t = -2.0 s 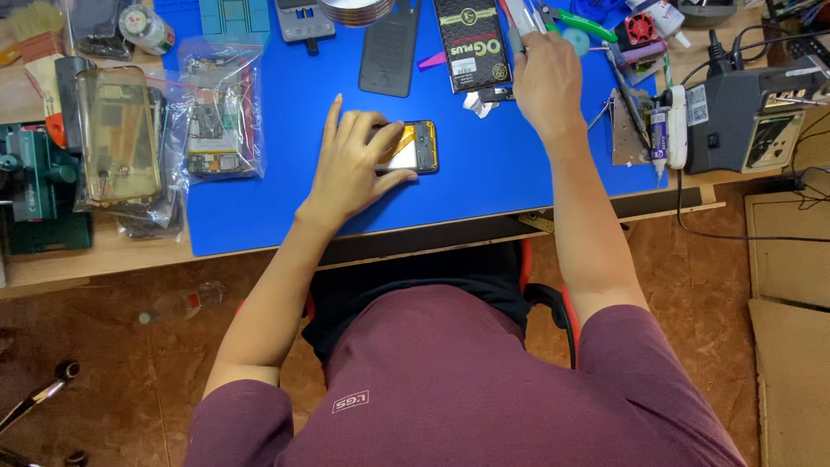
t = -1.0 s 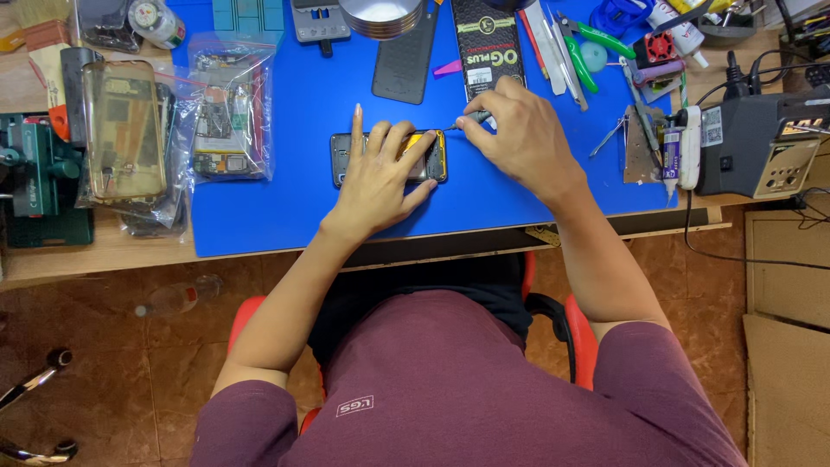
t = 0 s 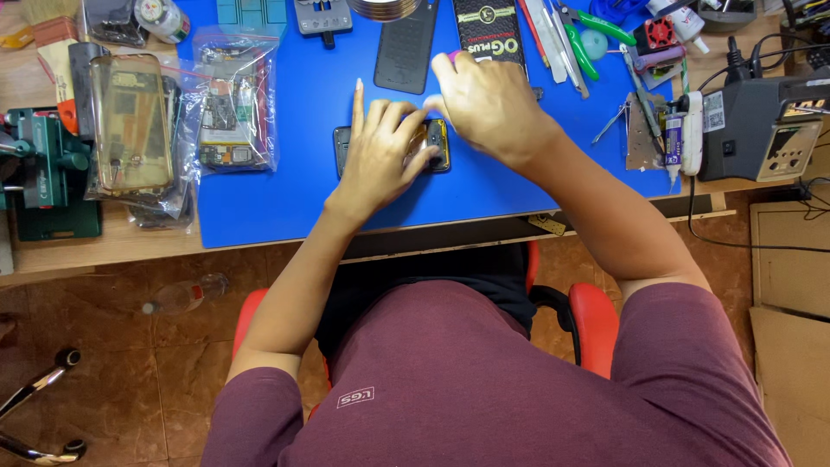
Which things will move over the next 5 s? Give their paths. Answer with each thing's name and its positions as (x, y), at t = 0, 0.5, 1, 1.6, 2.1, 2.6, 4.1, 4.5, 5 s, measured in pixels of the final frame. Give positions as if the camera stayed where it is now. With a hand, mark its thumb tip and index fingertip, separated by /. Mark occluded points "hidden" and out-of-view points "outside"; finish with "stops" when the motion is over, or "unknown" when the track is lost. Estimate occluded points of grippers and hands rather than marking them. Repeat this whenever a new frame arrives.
left hand: (438, 149)/(427, 109) (436, 142)/(432, 112) (430, 134)/(432, 111) (412, 106)/(397, 111) (420, 122)/(418, 118) (425, 136)/(417, 135) (420, 133)/(419, 131) (428, 130)/(429, 132) (409, 67)/(406, 67)
right hand: (427, 101)/(449, 78) (451, 100)/(442, 79) (458, 114)/(442, 81) (454, 112)/(466, 106) (448, 124)/(462, 116) (441, 135)/(451, 127) (445, 127)/(440, 103) (454, 110)/(463, 104) (463, 120)/(472, 117)

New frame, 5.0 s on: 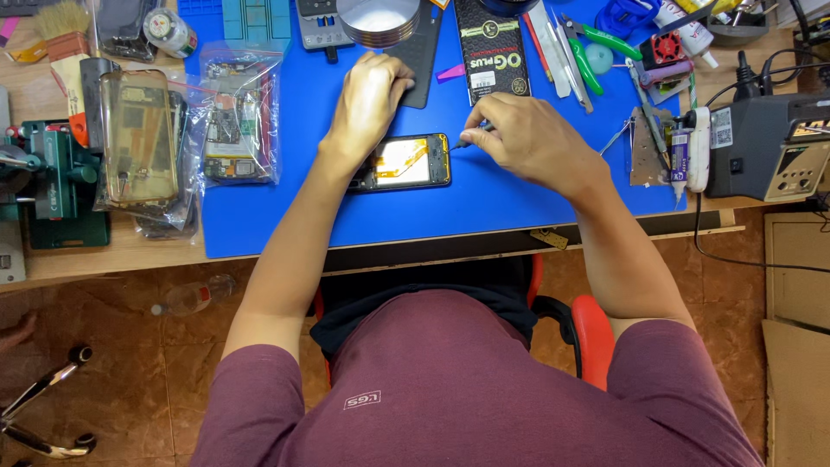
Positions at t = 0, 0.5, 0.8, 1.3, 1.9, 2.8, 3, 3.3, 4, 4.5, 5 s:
left hand: (412, 81)/(409, 80) (412, 78)/(407, 68) (407, 87)/(401, 81) (426, 131)/(425, 124) (424, 150)/(424, 145) (421, 157)/(424, 140) (431, 154)/(423, 152) (408, 134)/(417, 125) (413, 85)/(414, 76) (401, 80)/(409, 69) (411, 113)/(417, 108)
right hand: (464, 137)/(473, 133) (452, 141)/(467, 136) (457, 147)/(461, 138) (453, 148)/(446, 129) (454, 141)/(458, 120) (460, 133)/(462, 112) (452, 139)/(457, 121) (449, 150)/(450, 127) (429, 155)/(436, 143) (443, 164)/(421, 135) (433, 172)/(425, 132)

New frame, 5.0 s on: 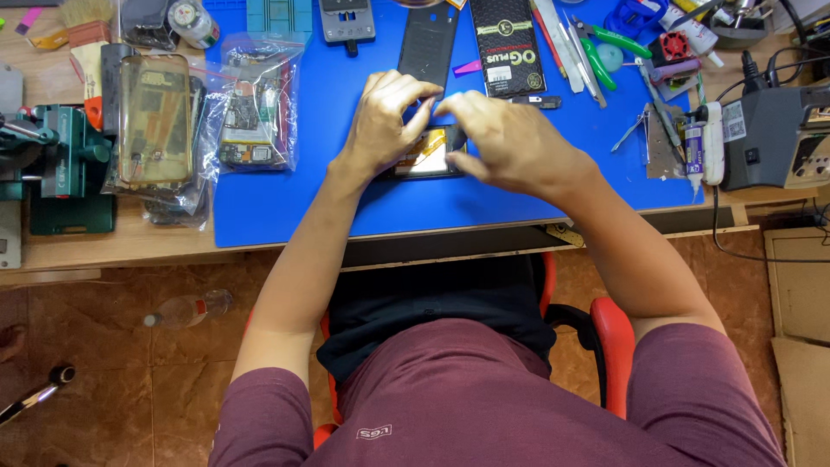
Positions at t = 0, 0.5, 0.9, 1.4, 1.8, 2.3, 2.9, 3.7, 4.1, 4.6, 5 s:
gray precision screwdriver: hidden (493, 104) (498, 128) (493, 129) (489, 130) (485, 131) (483, 133) (481, 136) (482, 135) (481, 138) (496, 119)
left hand: (431, 100)/(437, 96) (451, 129)/(443, 126) (418, 77)/(422, 69) (417, 78)/(424, 69) (410, 72)/(417, 67) (409, 76)/(416, 70) (422, 85)/(433, 76) (437, 149)/(447, 141) (438, 153)/(445, 144) (438, 154)/(447, 145) (444, 155)/(446, 137)
right hand: (452, 159)/(445, 117) (479, 108)/(480, 92) (486, 132)/(486, 115) (479, 151)/(455, 136) (472, 129)/(481, 109) (476, 127)/(489, 124) (458, 134)/(478, 103) (491, 146)/(461, 125) (474, 131)/(470, 113) (473, 134)/(470, 117) (477, 125)/(480, 113)

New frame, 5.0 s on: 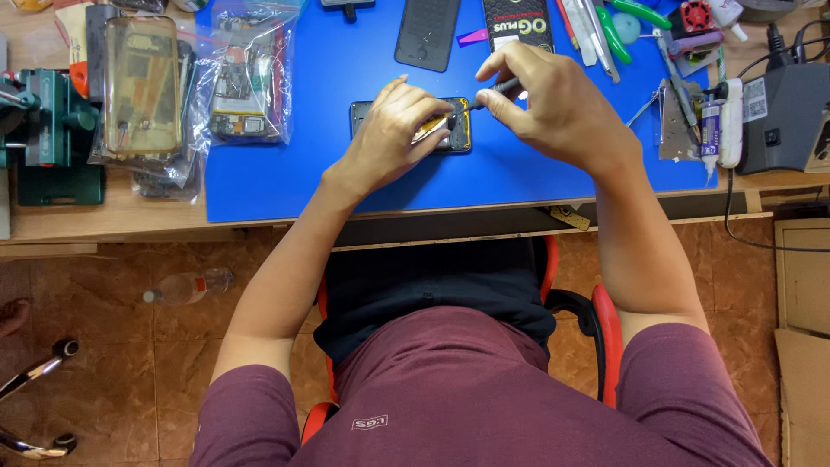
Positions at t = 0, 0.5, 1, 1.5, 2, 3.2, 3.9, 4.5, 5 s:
gray precision screwdriver: (502, 91) (505, 83) (497, 117) (478, 126) hidden hidden hidden (491, 116) (497, 100)
left hand: (447, 131)/(449, 111) (445, 125)/(444, 120) (437, 119)/(436, 117) (435, 119)/(434, 120) (441, 123)/(434, 121) (441, 132)/(439, 128) (442, 133)/(438, 130) (441, 130)/(444, 124) (443, 146)/(445, 138)
right hand: (481, 97)/(486, 83) (487, 78)/(491, 73) (474, 120)/(476, 103) (467, 129)/(460, 111) (448, 124)/(463, 109) (450, 126)/(458, 98) (452, 136)/(460, 108) (472, 124)/(474, 113) (486, 104)/(481, 91)

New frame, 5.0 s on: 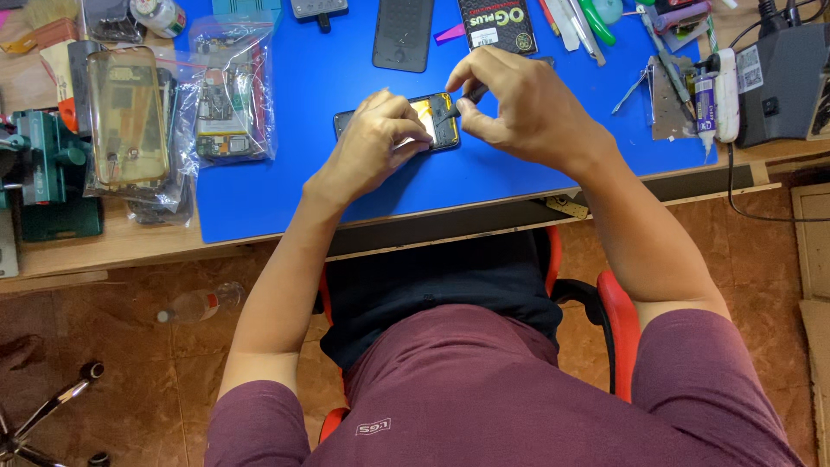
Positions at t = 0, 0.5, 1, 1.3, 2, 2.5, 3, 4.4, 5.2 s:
gray precision screwdriver: (472, 99) (499, 83) (491, 111) (484, 115) (467, 125) (469, 124) (468, 121) (488, 113) (470, 125)
left hand: (428, 147)/(429, 139) (426, 126)/(426, 128) (423, 130)/(418, 130) (424, 132)/(417, 131) (422, 133)/(416, 133) (422, 132)/(417, 133) (424, 135)/(416, 133) (424, 126)/(424, 125) (426, 128)/(423, 128)
right hand: (462, 103)/(455, 91) (481, 75)/(484, 66) (475, 111)/(474, 95) (446, 130)/(463, 97) (476, 137)/(442, 114) (472, 135)/(443, 115) (467, 137)/(444, 108) (480, 116)/(476, 99) (475, 144)/(445, 111)

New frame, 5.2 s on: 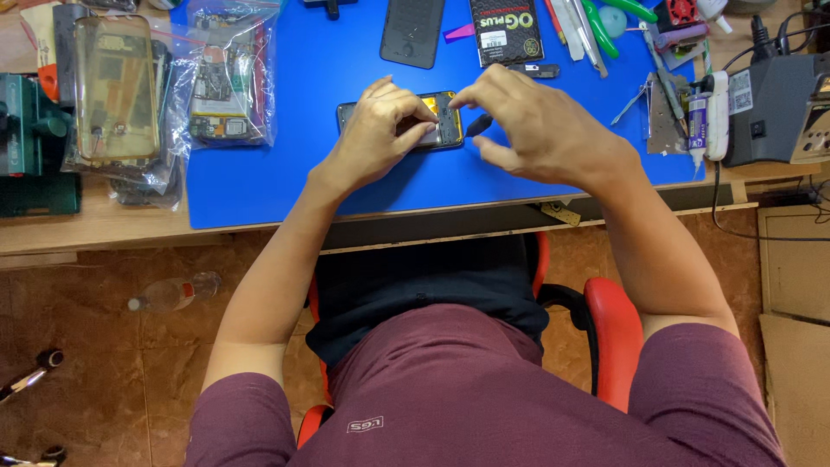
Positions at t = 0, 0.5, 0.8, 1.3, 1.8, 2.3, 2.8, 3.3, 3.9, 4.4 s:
opened black smartphone: (399, 123) (400, 123) (400, 123) (401, 128) (401, 128) (401, 129) (401, 127) (399, 92) (391, 122) (402, 119)
gray precision screwdriver: (480, 125) (499, 106) (502, 93) (516, 70) (517, 82) (521, 82) (521, 81) (524, 78) (521, 78) (506, 95)
left hand: (431, 125)/(428, 125) (434, 129)/(429, 125) (439, 113)/(445, 105) (418, 67)/(417, 63) (398, 24)/(402, 27) (402, 153)/(395, 84) (425, 121)/(399, 101) (381, 81)/(374, 43) (374, 120)/(343, 102) (408, 147)/(377, 92)
right hand: (483, 144)/(456, 109) (486, 112)/(484, 95) (490, 98)/(487, 77) (513, 66)/(514, 57) (513, 80)/(516, 70) (515, 75)/(516, 75) (517, 75)/(519, 75) (520, 76)/(522, 67) (520, 75)/(524, 67) (501, 92)/(504, 83)

